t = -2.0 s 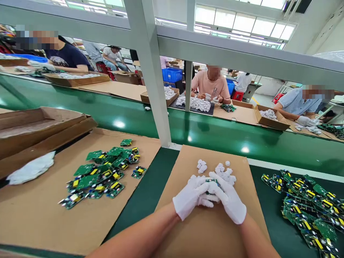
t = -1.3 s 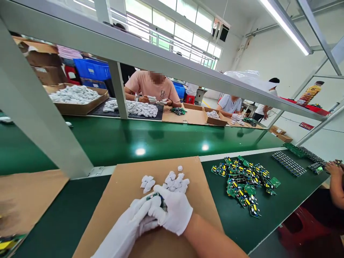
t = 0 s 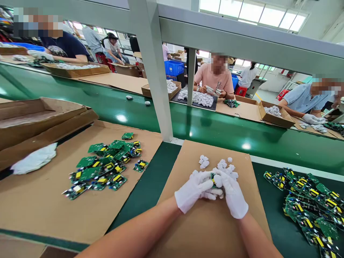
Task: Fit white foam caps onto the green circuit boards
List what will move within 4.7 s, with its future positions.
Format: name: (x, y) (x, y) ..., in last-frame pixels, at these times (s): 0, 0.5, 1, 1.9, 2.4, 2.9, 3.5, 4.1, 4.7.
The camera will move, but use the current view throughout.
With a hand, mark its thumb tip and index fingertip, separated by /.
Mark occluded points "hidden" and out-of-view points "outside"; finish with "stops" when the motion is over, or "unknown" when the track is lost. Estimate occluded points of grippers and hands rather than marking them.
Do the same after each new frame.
green circuit board: (214, 180) (215, 185) (217, 187) (215, 177) (214, 179) (210, 175) (204, 141) (192, 138) (192, 138)
white foam cap: (218, 181) hidden hidden (214, 182) (215, 183) (209, 178) (199, 151) (192, 135) (192, 135)
left hand: (218, 180)/(224, 179) (212, 178)/(217, 181) (215, 182)/(219, 181) (213, 174)/(220, 182) (220, 183)/(224, 182) (214, 177)/(216, 174) (208, 144)/(203, 134) (201, 149)/(202, 139) (143, 168)/(149, 159)
right hand: (221, 174)/(212, 170) (214, 179)/(213, 169) (216, 177)/(212, 170) (218, 176)/(209, 172) (217, 177)/(208, 173) (225, 174)/(223, 161) (215, 191)/(213, 186) (214, 193)/(208, 193) (211, 190)/(207, 186)

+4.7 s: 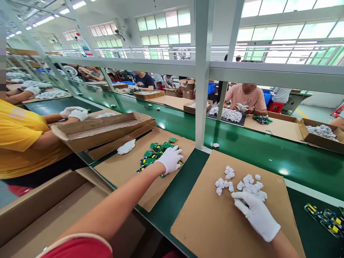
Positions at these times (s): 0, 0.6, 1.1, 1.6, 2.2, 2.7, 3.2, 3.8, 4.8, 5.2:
green circuit board: (179, 163) (202, 164) (237, 185) (233, 180) (237, 183) (236, 185) (237, 184) (237, 183) (235, 184) (238, 186)
white foam cap: hidden hidden hidden hidden hidden (245, 192) (243, 190) (241, 189) (237, 189) (238, 192)
left hand: (181, 166)/(185, 160) (205, 169)/(202, 162) (244, 194)/(239, 181) (239, 189)/(236, 179) (234, 176)/(239, 179) (243, 195)/(242, 188) (238, 183)/(242, 182) (240, 189)/(241, 180) (244, 190)/(245, 189) (241, 185)/(247, 189)
right hand: (236, 201)/(231, 196) (251, 187)/(246, 184) (254, 187)/(250, 186) (249, 190)/(247, 185) (236, 198)/(233, 202) (248, 191)/(246, 188) unknown

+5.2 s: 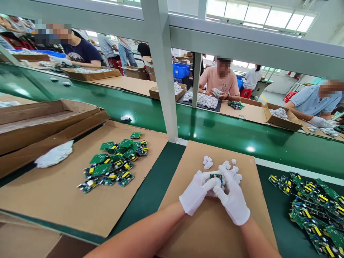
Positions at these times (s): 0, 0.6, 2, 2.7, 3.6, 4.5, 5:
green circuit board: (216, 180) (218, 183) (217, 184) (218, 181) (218, 182) (219, 181) (212, 172)
white foam cap: (217, 183) (217, 187) hidden hidden (220, 186) (220, 185) (213, 176)
left hand: (220, 178)/(225, 179) (225, 190)/(229, 181) (220, 186)/(222, 183) (221, 182)/(224, 181) (224, 184)/(225, 185) (221, 181)/(225, 182) (217, 175)/(217, 175)
right hand: (215, 184)/(219, 167) (218, 180)/(214, 172) (219, 182)/(214, 172) (221, 179)/(213, 172) (225, 178)/(214, 172) (216, 185)/(212, 175) (235, 173)/(228, 165)

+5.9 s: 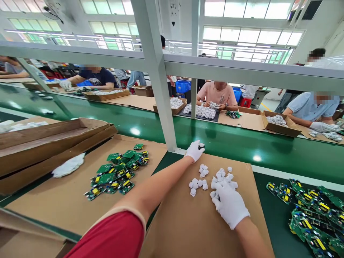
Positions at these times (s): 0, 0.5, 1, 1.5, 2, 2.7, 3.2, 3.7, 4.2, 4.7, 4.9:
green circuit board: (201, 146) (151, 140) stops
green circuit board: hidden hidden hidden hidden (148, 162) (185, 172) (203, 182) (199, 185) (202, 181) stops
white foam cap: (167, 153) (151, 139) stops
left hand: (204, 149)/(201, 141) (160, 160)/(163, 153) (154, 165)/(159, 155) (146, 153)/(148, 149) (151, 168)/(155, 158) (184, 177)/(187, 165) (204, 182)/(208, 172) (200, 176)/(205, 179) (200, 177)/(205, 176) (205, 186)/(207, 179) (207, 189)/(207, 177)
right hand: (216, 195)/(212, 189) (210, 206)/(205, 204) (212, 196)/(210, 197) (212, 191)/(215, 201) (215, 188)/(215, 182) (212, 189)/(211, 183) (219, 182)/(214, 182) (215, 186)/(211, 188) (218, 184)/(213, 184) unknown

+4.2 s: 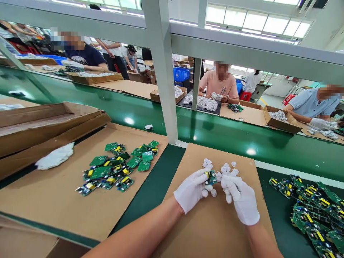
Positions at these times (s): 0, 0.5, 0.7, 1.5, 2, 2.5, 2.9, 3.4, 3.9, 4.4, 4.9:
green circuit board: (211, 178) (210, 178) (210, 178) (211, 179) (211, 181) (214, 183) (217, 186) (218, 186) (218, 187) (217, 190) (214, 188)
white foam cap: hidden hidden (216, 182) (216, 181) (215, 184) (215, 187) (215, 189) (216, 190) (217, 190) (221, 190) hidden
left hand: (209, 174)/(213, 172) (215, 183)/(215, 175) (217, 186)/(215, 172) (217, 184)/(220, 179) (216, 183)/(217, 184) (218, 185)/(218, 189) (217, 183)/(217, 193) (221, 189)/(225, 191) (224, 202)/(228, 192) (218, 190)/(223, 186) (215, 188)/(217, 187)

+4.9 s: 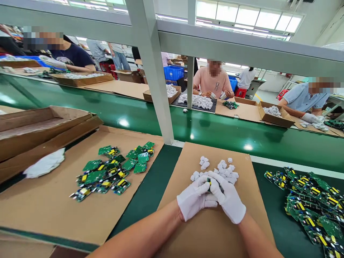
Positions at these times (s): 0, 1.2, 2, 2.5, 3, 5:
left hand: (211, 184)/(213, 184) (213, 180)/(219, 177) (213, 181)/(217, 181) (214, 182)/(216, 182) (216, 183)/(220, 181) unknown
right hand: (211, 183)/(207, 172) (214, 180)/(206, 174) (209, 186)/(207, 177) (214, 182)/(206, 181) (216, 177)/(206, 176) (235, 178)/(231, 174)

